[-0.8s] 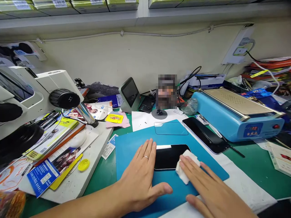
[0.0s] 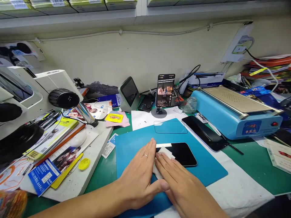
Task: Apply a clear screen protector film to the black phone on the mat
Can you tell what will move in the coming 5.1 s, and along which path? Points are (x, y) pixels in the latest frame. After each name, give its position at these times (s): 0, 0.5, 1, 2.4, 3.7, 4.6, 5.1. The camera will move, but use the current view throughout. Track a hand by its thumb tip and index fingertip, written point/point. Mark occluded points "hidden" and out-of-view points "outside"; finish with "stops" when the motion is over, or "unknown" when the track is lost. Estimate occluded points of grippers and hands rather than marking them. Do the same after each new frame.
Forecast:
white cleaning wipe: (163, 161) (179, 147) (166, 163) (181, 148) (189, 163) (186, 155) (174, 155)
right hand: (164, 179)/(154, 157) (171, 166)/(169, 144) (166, 186)/(158, 161) (179, 165)/(175, 145) (179, 181)/(179, 155) (173, 185)/(178, 153) (174, 196)/(168, 154)

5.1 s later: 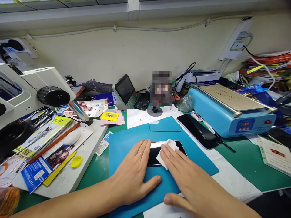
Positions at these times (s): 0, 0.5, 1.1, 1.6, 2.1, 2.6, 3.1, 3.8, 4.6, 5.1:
white cleaning wipe: (166, 153) (173, 145) (176, 144) (162, 154) (159, 147) (152, 152) (149, 145) (152, 149) stops
left hand: (158, 176)/(153, 140) (158, 177)/(152, 141) (158, 177)/(153, 141) (158, 176)/(153, 141) (158, 172)/(147, 141) (152, 165)/(148, 142) (151, 165)/(147, 139) (151, 167)/(149, 139) stops
right hand: (164, 192)/(161, 151) (162, 180)/(162, 148) (160, 179)/(165, 148) (155, 192)/(157, 152) (147, 188)/(152, 150) (140, 192)/(142, 151) (140, 188)/(139, 150) (140, 196)/(138, 154) (138, 191)/(139, 151) (140, 189)/(142, 151)

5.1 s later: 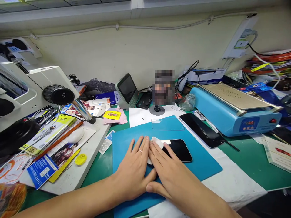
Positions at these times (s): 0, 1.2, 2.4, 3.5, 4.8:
white cleaning wipe: (155, 147) (153, 147) (173, 143) (155, 154) (157, 152)
left hand: (156, 166)/(153, 139) (156, 166)/(152, 136) (162, 175)/(152, 138) (160, 174)/(154, 138) (163, 177)/(152, 139)
right hand: (144, 187)/(145, 150) (144, 186)/(143, 150) (164, 178)/(166, 142) (148, 205)/(147, 156) (153, 195)/(150, 154)

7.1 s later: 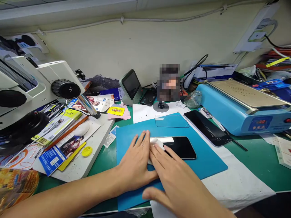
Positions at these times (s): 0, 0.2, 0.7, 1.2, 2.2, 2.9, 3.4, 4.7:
white cleaning wipe: (156, 148) (156, 151) (161, 155) (192, 156) (159, 154) (170, 140) (158, 153) (157, 144)
left hand: (158, 166)/(152, 133) (159, 168)/(153, 134) (163, 169)/(153, 135) (166, 171)/(152, 135) (161, 168)/(156, 136) (164, 169)/(154, 135) (159, 166)/(156, 136) (158, 167)/(156, 137)
right hand: (141, 191)/(145, 150) (142, 191)/(146, 152) (157, 183)/(153, 157) (191, 176)/(187, 149) (155, 189)/(154, 156) (161, 162)/(161, 138) (146, 186)/(150, 153) (150, 172)/(146, 146)

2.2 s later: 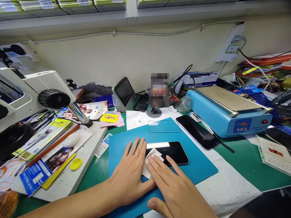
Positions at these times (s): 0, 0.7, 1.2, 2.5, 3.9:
white cleaning wipe: (151, 161) (161, 146) (150, 160) (148, 151) (152, 162)
right hand: (148, 199)/(146, 163) (153, 169)/(154, 144) (138, 197)/(142, 160) (142, 181)/(139, 154) (150, 190)/(146, 160)

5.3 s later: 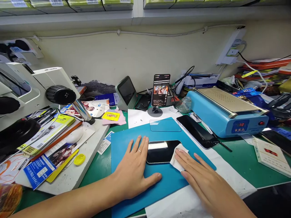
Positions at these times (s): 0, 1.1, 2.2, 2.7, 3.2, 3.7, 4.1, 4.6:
white cleaning wipe: (179, 157) (185, 159) (189, 137) stops
clear screen protector with black rim: (165, 126) (165, 126) (165, 126) (165, 124) (167, 134) (165, 152) (176, 152) (168, 152)
left hand: (161, 174)/(150, 139) (161, 174)/(149, 139) (152, 162)/(149, 136) (152, 161)/(149, 137) (158, 169)/(152, 137) (144, 176)/(164, 150) (157, 170)/(156, 139) (155, 162)/(155, 139)
right hand: (182, 171)/(171, 152) (198, 164)/(182, 155) (152, 147)/(144, 144) (168, 129)/(165, 118) (174, 132)/(173, 136) (166, 151)/(165, 155) (212, 143)/(185, 130) (176, 161)/(174, 137)

